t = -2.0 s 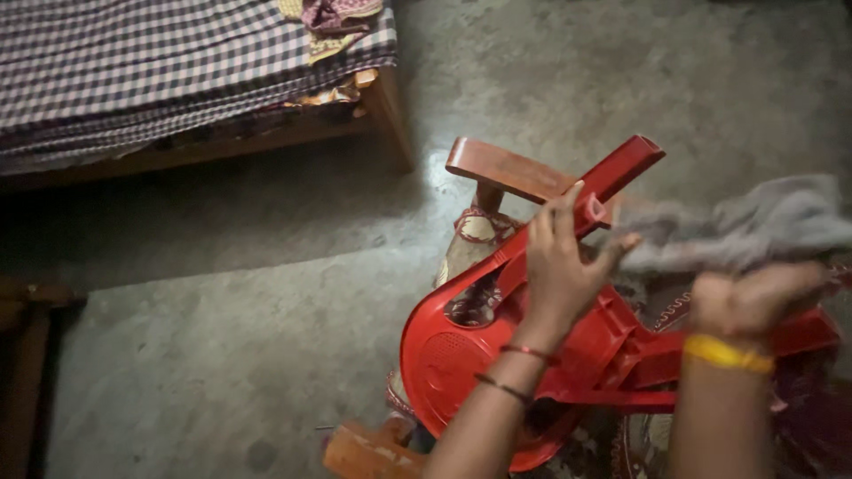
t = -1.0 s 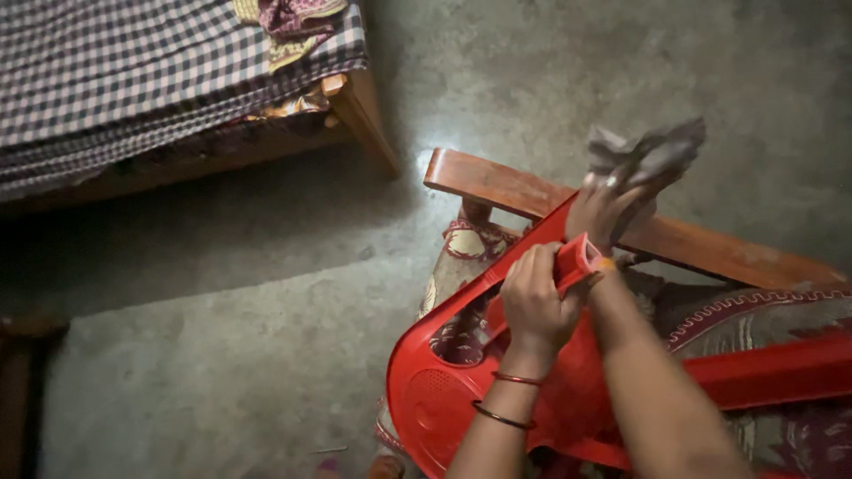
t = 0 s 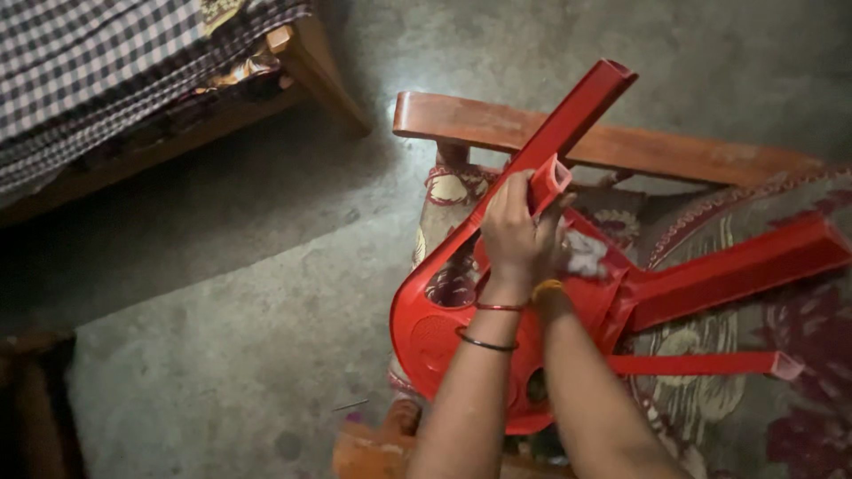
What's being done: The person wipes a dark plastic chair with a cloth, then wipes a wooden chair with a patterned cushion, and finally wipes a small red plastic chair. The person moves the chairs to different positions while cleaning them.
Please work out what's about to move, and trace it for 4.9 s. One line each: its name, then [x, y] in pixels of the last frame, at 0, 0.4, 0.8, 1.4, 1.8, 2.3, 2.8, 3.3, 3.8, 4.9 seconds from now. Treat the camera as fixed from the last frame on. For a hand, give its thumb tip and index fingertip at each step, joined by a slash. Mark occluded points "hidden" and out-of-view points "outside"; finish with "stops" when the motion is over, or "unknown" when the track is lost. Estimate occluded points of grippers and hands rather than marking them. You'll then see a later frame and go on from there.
small red plastic chair: [586, 299] [539, 332] [544, 334] [569, 301] [581, 334] [550, 305] [576, 271] stops
grey cloth: [583, 253] [587, 277] [591, 288] [564, 333] [546, 437] [668, 350] [602, 331] [604, 323] [606, 316] [578, 328]
left hand: [575, 193]/[540, 176] [576, 216]/[545, 192] [572, 222]/[539, 197] [563, 223]/[538, 197] [550, 274]/[493, 233] [479, 358]/[517, 366] [596, 351]/[582, 348] [605, 358]/[589, 353] [600, 350]/[590, 349] [570, 337]/[554, 348]
right hand: [517, 222]/[527, 222] [525, 249]/[534, 247] [550, 263]/[558, 262] [530, 318]/[538, 317] [573, 448]/[560, 429] [696, 372]/[703, 345] [605, 359]/[598, 352] [561, 357]/[567, 360] [602, 336]/[610, 328] [598, 304]/[599, 302]

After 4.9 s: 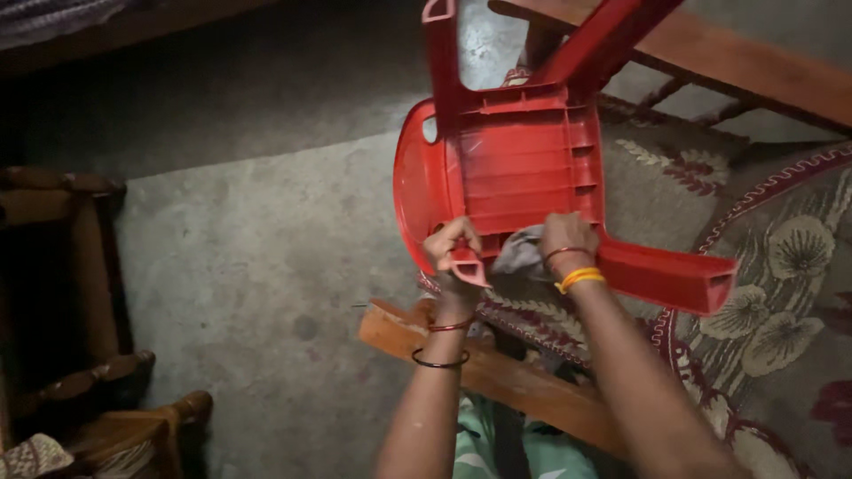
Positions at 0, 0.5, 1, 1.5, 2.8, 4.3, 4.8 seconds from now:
small red plastic chair: [516, 170] [504, 175] [507, 179] [501, 180] [495, 174] [506, 177] [496, 176]
grey cloth: [524, 250] [542, 243] [542, 246] [543, 252] [550, 228] [494, 239] [493, 264]
left hand: [477, 240]/[471, 252] [460, 264]/[476, 253] [461, 257]/[480, 253] [463, 261]/[481, 251] [461, 260]/[475, 252] [464, 241]/[453, 251] [445, 238]/[451, 256]
right hand: [553, 232]/[555, 231] [540, 242]/[557, 245] [552, 234]/[555, 238] [550, 246]/[561, 240] [536, 261]/[544, 259] [480, 263]/[478, 249] [491, 266]/[500, 254]

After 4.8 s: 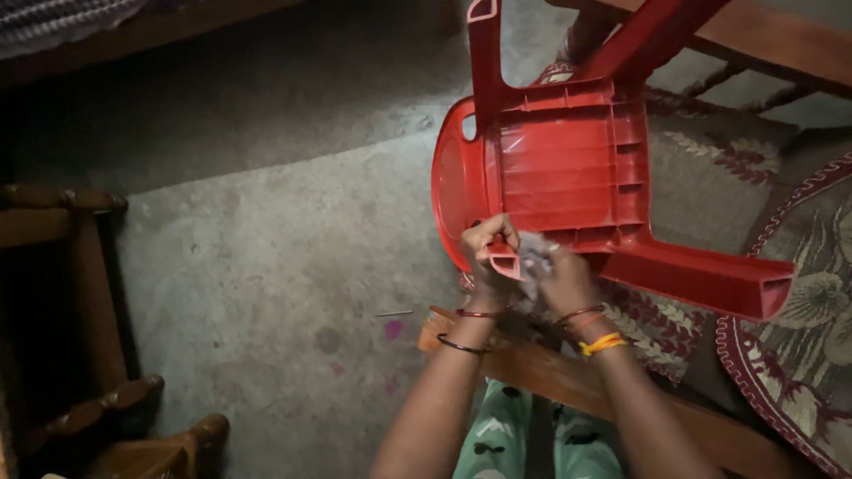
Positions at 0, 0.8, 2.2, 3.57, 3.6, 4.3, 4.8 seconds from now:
small red plastic chair: [554, 168] [563, 161] [574, 174] [619, 236] [616, 237] [620, 245] [632, 249]
grey cloth: [535, 259] [528, 241] [553, 235] [584, 408] [586, 417] [569, 346] [569, 312]
left hand: [507, 231]/[505, 251] [519, 231]/[506, 245] [500, 230]/[503, 246] [574, 368]/[525, 329] [585, 384]/[525, 340] [570, 419]/[547, 380] [564, 434]/[537, 390]
right hand: [534, 261]/[541, 249] [513, 246]/[522, 240] [552, 245]/[554, 234] [592, 426]/[583, 407] [593, 420]/[582, 404] [579, 381]/[573, 372] [564, 338]/[552, 320]

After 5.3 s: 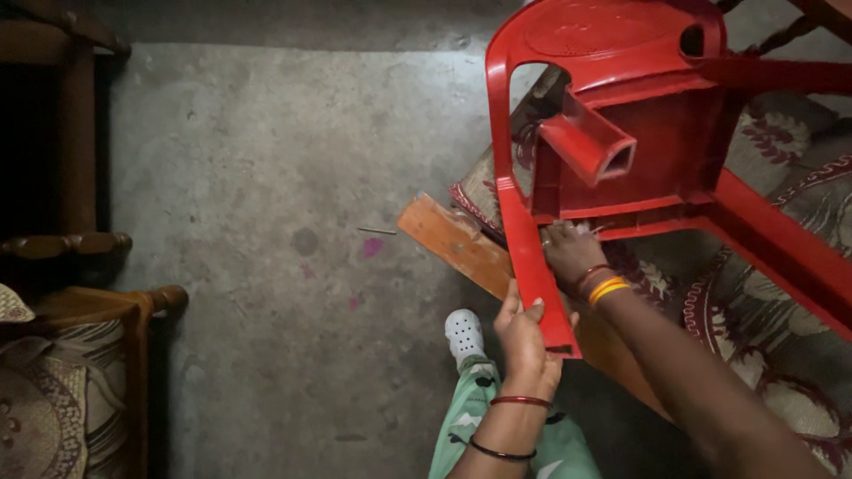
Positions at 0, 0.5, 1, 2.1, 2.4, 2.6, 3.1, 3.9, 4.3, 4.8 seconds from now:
small red plastic chair: [636, 146] [631, 145] [636, 139] [606, 144] [607, 141] [603, 143] [604, 146] [598, 142] [642, 126] [635, 120]
grey cloth: [552, 234] [545, 241] [571, 220] [586, 216] [588, 216] [581, 211] [668, 205] [665, 187] [668, 197] [663, 137]
left hand: [537, 297]/[524, 266] [532, 297]/[518, 268] [534, 297]/[516, 264] [525, 249]/[530, 205] [522, 248]/[529, 206] [520, 248]/[529, 210] [519, 241]/[528, 213] [527, 238]/[519, 190] [591, 108]/[650, 60] [584, 126]/[634, 67]
right hand: [552, 252]/[546, 229] [558, 253]/[547, 236] [558, 244]/[566, 240] [588, 231]/[605, 226] [590, 211]/[595, 207] [596, 222]/[601, 221] [652, 218]/[665, 210] [648, 221]/[648, 219] [643, 228]/[660, 199] [643, 156]/[657, 133]

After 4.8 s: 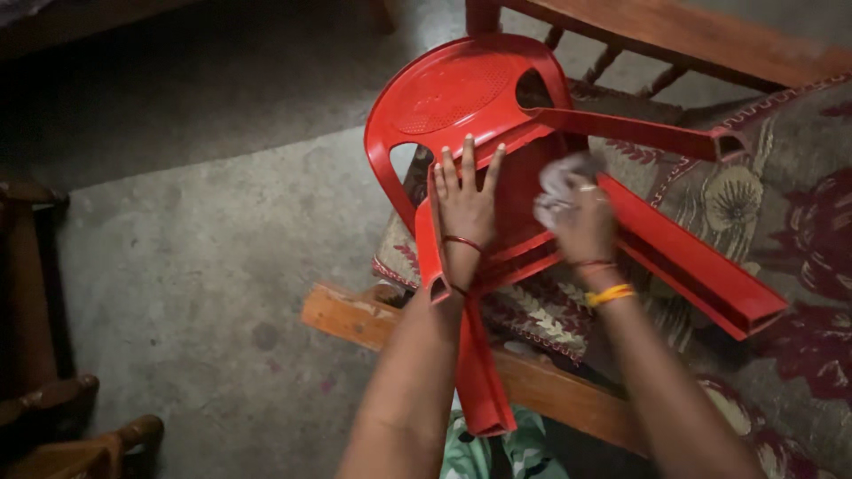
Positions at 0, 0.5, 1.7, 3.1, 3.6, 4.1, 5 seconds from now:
small red plastic chair: [522, 186] [509, 194] [478, 199] [485, 209] [492, 196] [499, 177] [478, 168]
grey cloth: [563, 186] [542, 162] [452, 154] [485, 253] [541, 240] [649, 175] [641, 196]
left hand: [480, 202]/[499, 143] [493, 204]/[498, 159] [412, 217]/[410, 181] [415, 221]/[406, 185] [426, 208]/[426, 177] [431, 202]/[429, 166] [421, 193]/[411, 167]
right hand: [550, 210]/[557, 183] [507, 216]/[512, 177] [467, 190]/[444, 172] [477, 287]/[475, 270] [524, 255]/[512, 230] [635, 213]/[635, 180] [640, 245]/[650, 230]

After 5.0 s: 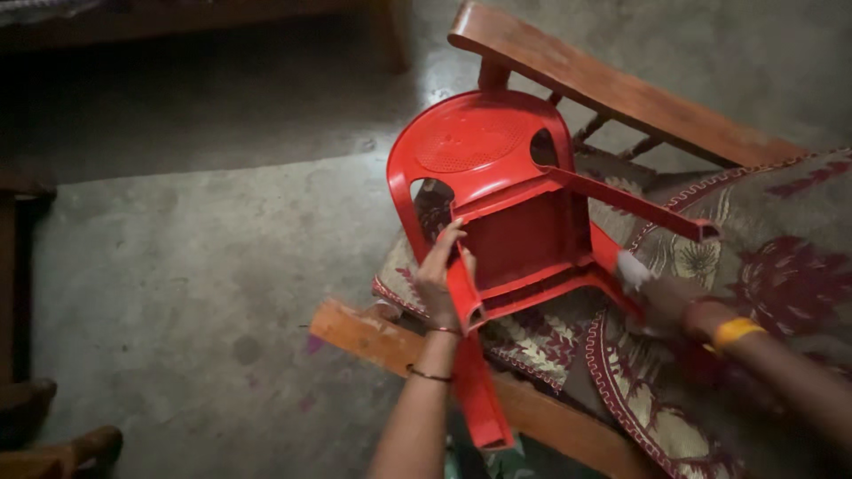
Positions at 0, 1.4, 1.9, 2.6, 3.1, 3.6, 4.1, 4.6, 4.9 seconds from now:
small red plastic chair: [516, 233] [572, 86] [497, 158] [539, 383] outside outside [387, 395] [238, 152] [225, 83]
grey cloth: [635, 270] [779, 240] [676, 278] [693, 433] hidden outside outside [385, 353] [399, 297]
left hand: [463, 249]/[459, 226] [553, 353]/[524, 311] [524, 361]/[500, 338] [363, 300]/[359, 246] outside outside outside/[328, 470] [99, 278]/[122, 225] [33, 231]/[70, 217]
right hand: [635, 313]/[642, 300] [790, 225]/[806, 199] [672, 282]/[671, 271] [683, 417]/[714, 374] unknown

